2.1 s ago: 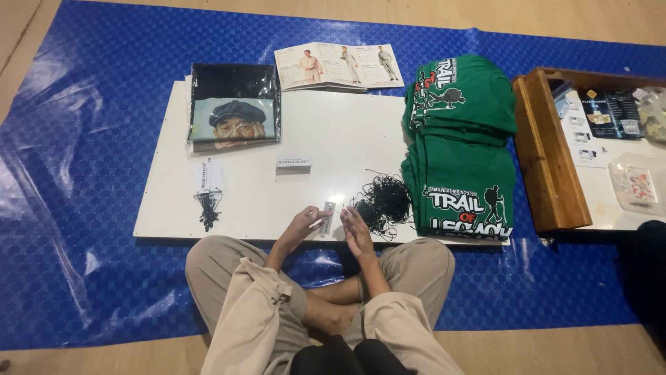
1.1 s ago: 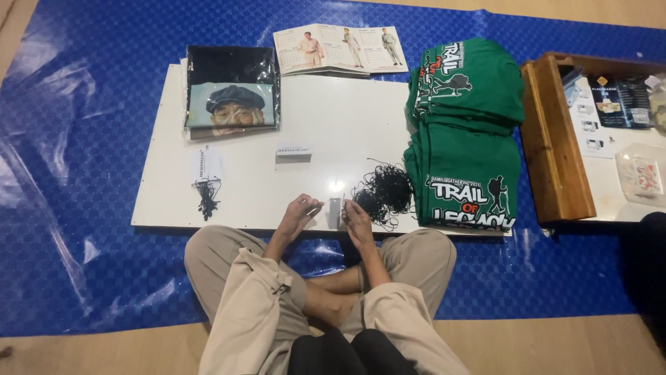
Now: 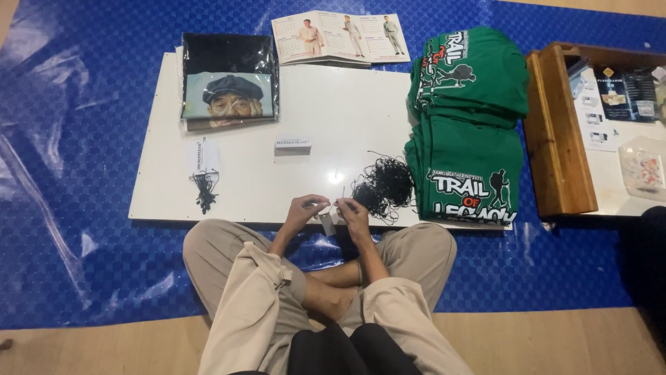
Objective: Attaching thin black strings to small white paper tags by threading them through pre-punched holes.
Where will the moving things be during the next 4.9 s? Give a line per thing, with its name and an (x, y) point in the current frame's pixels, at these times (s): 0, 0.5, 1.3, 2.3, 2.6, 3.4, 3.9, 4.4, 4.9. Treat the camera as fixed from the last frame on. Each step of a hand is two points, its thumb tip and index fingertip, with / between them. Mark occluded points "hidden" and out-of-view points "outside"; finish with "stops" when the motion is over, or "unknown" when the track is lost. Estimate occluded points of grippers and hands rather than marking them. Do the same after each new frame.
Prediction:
white paper tag with black string: (328, 223) (328, 224) (329, 224) (328, 224) (327, 224) (324, 220) (263, 180) (209, 162) (209, 161)
left hand: (330, 204)/(328, 198) (330, 205)/(328, 198) (330, 208)/(328, 200) (332, 210)/(330, 204) (325, 200)/(325, 198) (300, 188)/(293, 179) (248, 159)/(245, 151) (194, 172)/(195, 170) (201, 195)/(203, 188)
right hand: (340, 201)/(339, 199) (339, 201)/(338, 198) (335, 202)/(334, 206) (332, 204)/(332, 206) (322, 214)/(325, 202) (318, 225)/(321, 226) (315, 226)/(312, 227) (317, 228)/(313, 224) (321, 225)/(317, 221)

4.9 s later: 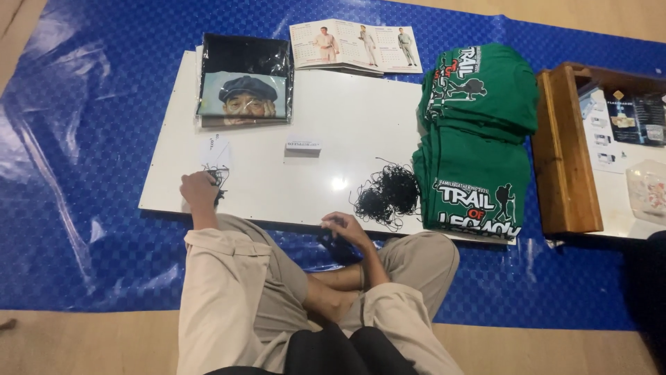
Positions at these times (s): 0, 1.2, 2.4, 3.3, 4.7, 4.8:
thin black string: hidden hidden (345, 202) (332, 181) stops
left hand: (210, 187)/(213, 181) (287, 194)/(291, 189) (337, 204)/(335, 199) (302, 174)/(300, 175) (294, 169)/(290, 168) (292, 170)/(287, 168)
right hand: (326, 224)/(322, 219) (398, 187)/(397, 186) (335, 201)/(335, 196) (358, 190)/(357, 188) (358, 187)/(359, 183) (359, 187)/(361, 184)

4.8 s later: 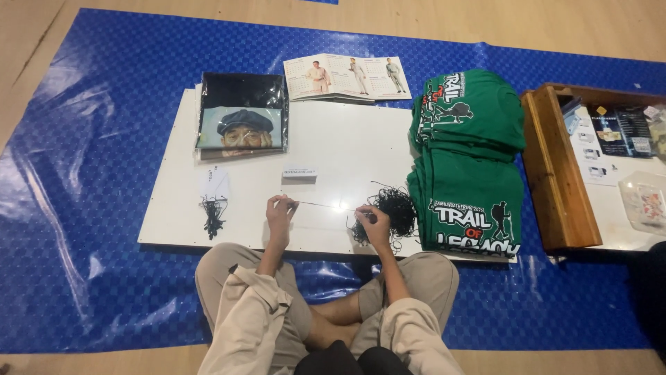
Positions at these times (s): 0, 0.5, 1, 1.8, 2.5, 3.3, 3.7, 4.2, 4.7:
thin black string: (325, 205) (338, 217) (338, 216) (339, 216) (338, 215) (337, 222) stops
small white paper tag: (300, 172) (304, 174) (304, 171) (305, 171) (306, 170) (291, 190) (316, 213) (321, 227) (329, 228)
left hand: (289, 198)/(284, 197) (298, 183)/(302, 176) (293, 181)/(299, 175) (293, 178)/(299, 174) (288, 178)/(298, 174) (289, 199)/(285, 192) (314, 220)/(315, 214) (324, 226)/(326, 219) (327, 232)/(332, 223)
right hand: (355, 213)/(357, 210) (352, 225)/(349, 222) (350, 228)/(347, 224) (351, 227)/(348, 224) (350, 229)/(347, 225) (351, 226)/(346, 225) (343, 230)/(337, 223) (332, 227)/(331, 225) (331, 229)/(332, 227)

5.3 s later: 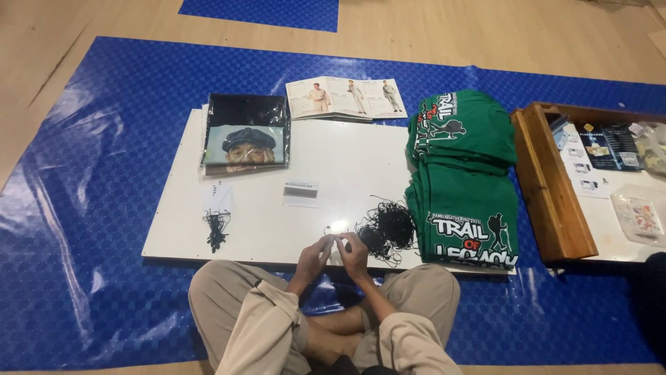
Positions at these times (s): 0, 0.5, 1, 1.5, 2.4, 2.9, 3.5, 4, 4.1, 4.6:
thin black string: (331, 233) (332, 233) (331, 234) (331, 235) (328, 237) (325, 238) (319, 231) (317, 236) stops
small white paper tag: (326, 247) (332, 247) (331, 249) (332, 248) (330, 248) (328, 245) (324, 249) (340, 254) (341, 255) (338, 261)
left hand: (332, 246)/(334, 236) (330, 244)/(336, 237) (330, 243)/(333, 239) (332, 243)/(332, 240) (321, 236)/(321, 235) (316, 230)/(315, 229) (288, 221)/(290, 221) (282, 224)/(283, 224) stops

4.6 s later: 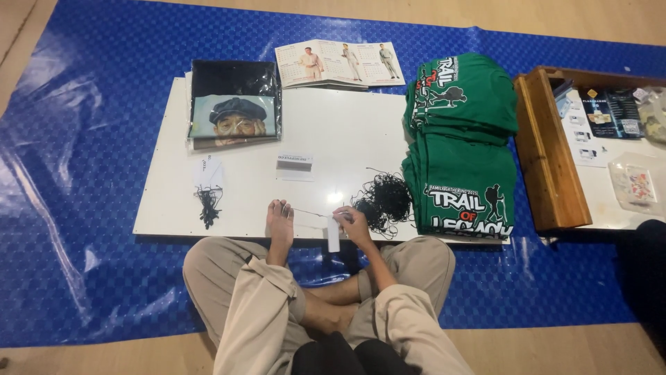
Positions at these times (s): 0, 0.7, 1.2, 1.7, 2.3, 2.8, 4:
thin black string: (311, 214) (325, 217) stops
small white paper tag: (333, 235) (321, 232) (321, 231) (319, 229) (317, 236) stops
left hand: (277, 200)/(278, 200) (319, 210)/(318, 209) (327, 215)/(325, 212) stops

